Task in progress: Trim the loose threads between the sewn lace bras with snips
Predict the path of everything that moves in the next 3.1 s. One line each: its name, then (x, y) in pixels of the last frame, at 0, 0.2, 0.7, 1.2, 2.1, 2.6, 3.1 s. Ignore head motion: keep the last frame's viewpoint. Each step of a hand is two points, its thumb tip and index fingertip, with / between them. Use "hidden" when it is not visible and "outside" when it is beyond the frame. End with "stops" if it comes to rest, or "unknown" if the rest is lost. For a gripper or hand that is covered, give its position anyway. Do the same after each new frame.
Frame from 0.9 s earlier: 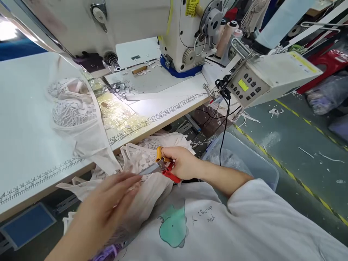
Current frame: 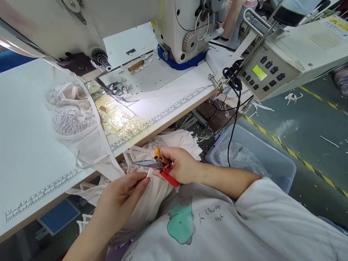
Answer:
red and orange handled scissors: (158, 164) (159, 165) (172, 168) (170, 171) (167, 168) (126, 185) (295, 106)
pale pink lace bra: (146, 202) (148, 204) (146, 198) (142, 200) (136, 207) (105, 243) (83, 257)
left hand: (149, 182)/(152, 184) (151, 179)/(152, 178) (138, 184)/(133, 191) (134, 184)/(131, 192) (131, 183)/(127, 191) (110, 238)/(93, 219) outside
right hand: (154, 179)/(160, 169) (152, 182)/(159, 170) (173, 184)/(179, 168) (172, 181)/(179, 171) (154, 186)/(164, 175) outside/(101, 242) (228, 128)/(243, 125)

